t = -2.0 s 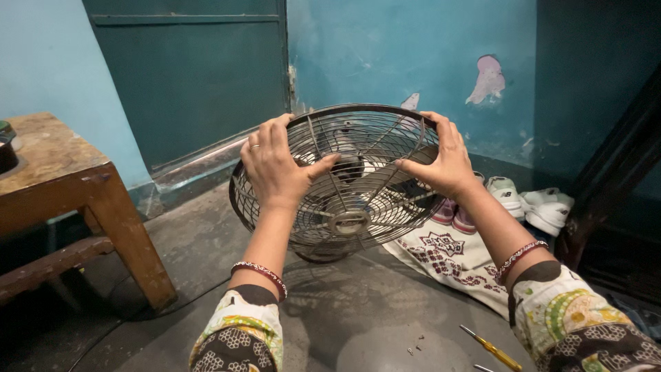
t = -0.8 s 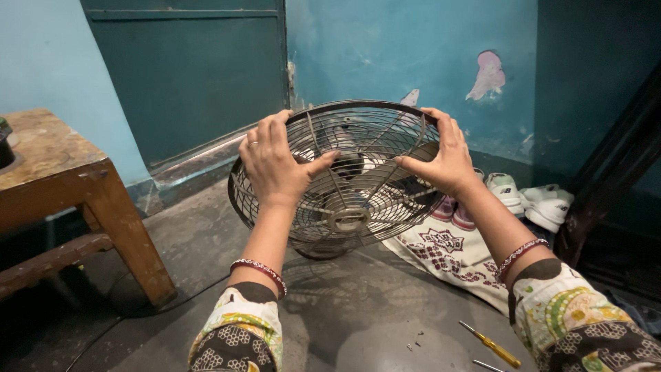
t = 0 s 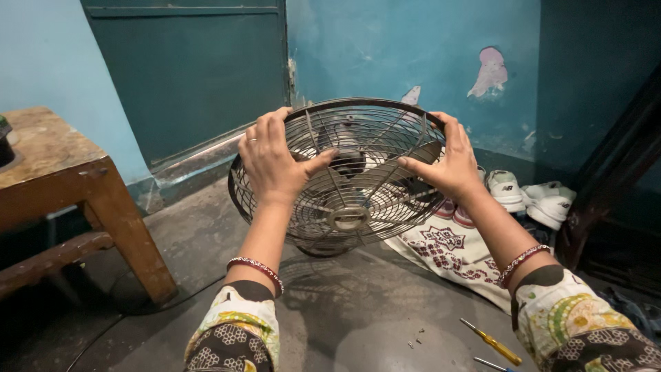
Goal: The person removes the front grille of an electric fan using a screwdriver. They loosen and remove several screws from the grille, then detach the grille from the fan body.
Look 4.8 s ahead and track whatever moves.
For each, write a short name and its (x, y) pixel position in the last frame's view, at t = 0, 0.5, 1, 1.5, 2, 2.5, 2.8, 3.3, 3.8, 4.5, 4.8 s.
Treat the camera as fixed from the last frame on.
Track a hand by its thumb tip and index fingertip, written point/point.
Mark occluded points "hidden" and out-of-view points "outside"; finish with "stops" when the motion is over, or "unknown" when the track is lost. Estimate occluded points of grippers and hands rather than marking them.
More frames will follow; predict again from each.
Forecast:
black metal electric fan with wire grille: (343, 182) (343, 181) (343, 181) (340, 178) (342, 180) (336, 169) (340, 168) (330, 178) stops
yellow-handled screwdriver: (491, 341) (491, 341) (491, 341) (491, 341) (491, 341) (491, 341) (491, 341) (491, 341) (491, 341) (508, 322) (510, 330)
left hand: (342, 157)/(287, 113) (343, 156)/(285, 113) (341, 157)/(287, 110) (333, 152)/(284, 103) (286, 169)/(241, 126) (265, 166)/(219, 135) (274, 171)/(227, 150) (320, 204)/(272, 167) (410, 265)/(383, 241) (450, 328)/(428, 311) (454, 338)/(432, 321)
right hand: (401, 162)/(433, 116) (402, 162)/(432, 115) (403, 164)/(435, 118) (406, 169)/(438, 124) (420, 178)/(445, 138) (422, 172)/(439, 138) (423, 161)/(440, 136) (419, 195)/(437, 164) (452, 267)/(455, 247) (488, 356)/(487, 344) (500, 358)/(493, 354)

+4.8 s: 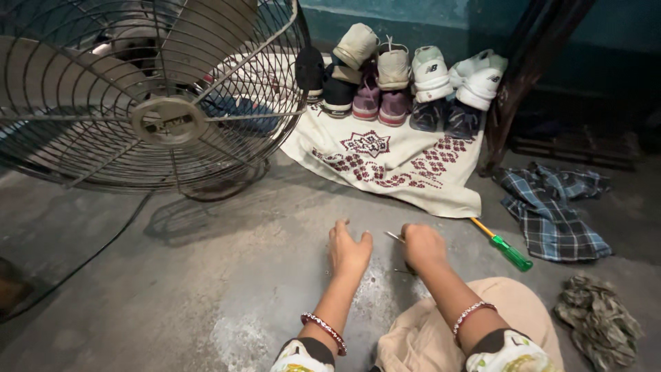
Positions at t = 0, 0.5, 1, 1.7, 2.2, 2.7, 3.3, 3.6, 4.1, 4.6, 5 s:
black metal electric fan with wire grille: (155, 85) (155, 85) (155, 85) (155, 85) (155, 85) (57, 31) (50, 53) (44, 52) (34, 38) (26, 36) (33, 41)
yellow-handled screwdriver: (401, 240) (367, 223) hidden hidden hidden hidden hidden hidden hidden hidden hidden
left hand: (366, 234)/(346, 221) (344, 204)/(326, 175) outside outside outside outside outside outside outside outside outside
right hand: (412, 240)/(406, 237) (388, 216)/(391, 208) (290, 79)/(271, 88) outside outside outside outside outside outside outside outside

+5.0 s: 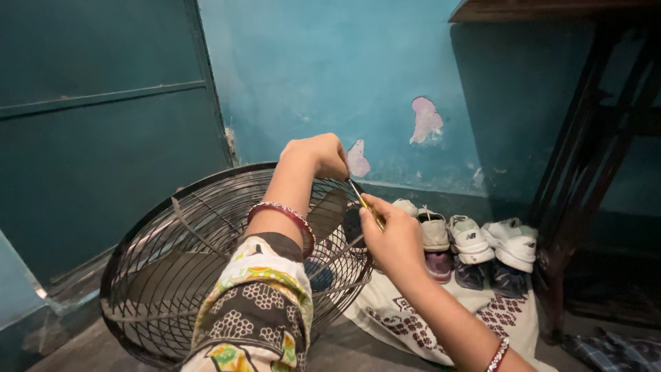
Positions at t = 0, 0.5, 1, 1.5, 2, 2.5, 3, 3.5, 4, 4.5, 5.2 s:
right hand: (364, 210)/(367, 195) (364, 199)/(357, 204) (364, 204)/(365, 197) (365, 211)/(364, 193) (365, 197)/(368, 201) (368, 202)/(375, 201) (368, 208)/(372, 201) (369, 194)/(370, 204) (368, 198)/(369, 202) (368, 205)/(377, 197) (366, 203)/(372, 196)

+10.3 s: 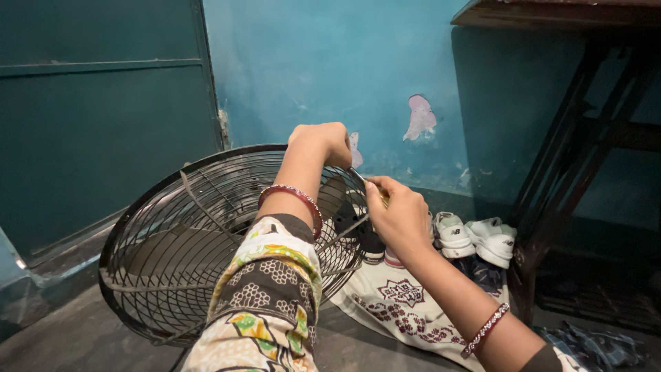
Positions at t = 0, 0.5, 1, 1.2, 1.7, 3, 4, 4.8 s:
yellow-handled screwdriver: (375, 190) (374, 188) (362, 178) (367, 184) (365, 179) (367, 184) (369, 192) (368, 194)
right hand: (370, 185)/(373, 180) (369, 189)/(372, 181) (370, 194)/(366, 181) (371, 182)/(375, 181) (369, 191)/(371, 183) (370, 186)/(367, 188) (368, 184)/(363, 194) (365, 186)/(361, 199)

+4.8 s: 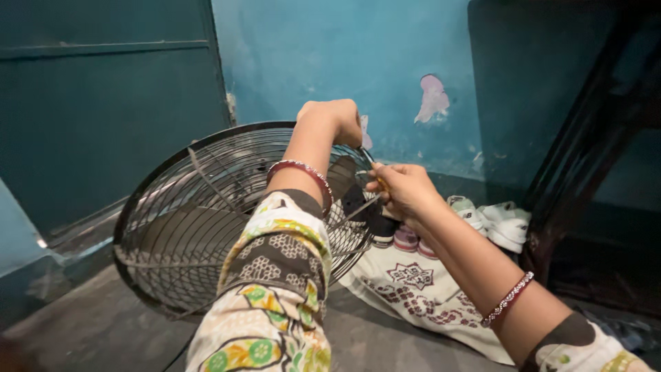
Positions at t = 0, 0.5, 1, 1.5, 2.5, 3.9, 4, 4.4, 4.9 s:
black metal electric fan with wire grille: (236, 215) (243, 209) (256, 205) stops
yellow-handled screwdriver: (378, 173) (384, 166) (378, 169) (379, 167) (375, 164) (375, 166) (379, 169) (380, 169) (391, 164)
left hand: (353, 145)/(350, 135) (351, 142)/(356, 137) (349, 145)/(361, 147) (345, 149)/(356, 147) (347, 149)/(356, 146) (347, 147)/(354, 143) (348, 145)/(354, 142) (350, 144)/(359, 143) (355, 142)/(353, 141)
right hand: (375, 165)/(371, 178) (377, 168)/(380, 159) (379, 176)/(379, 171) (379, 175)/(381, 164) (377, 177)/(380, 167) (381, 169)/(378, 173) (381, 173)/(381, 164) (377, 177)/(380, 165) (392, 167)/(393, 169)

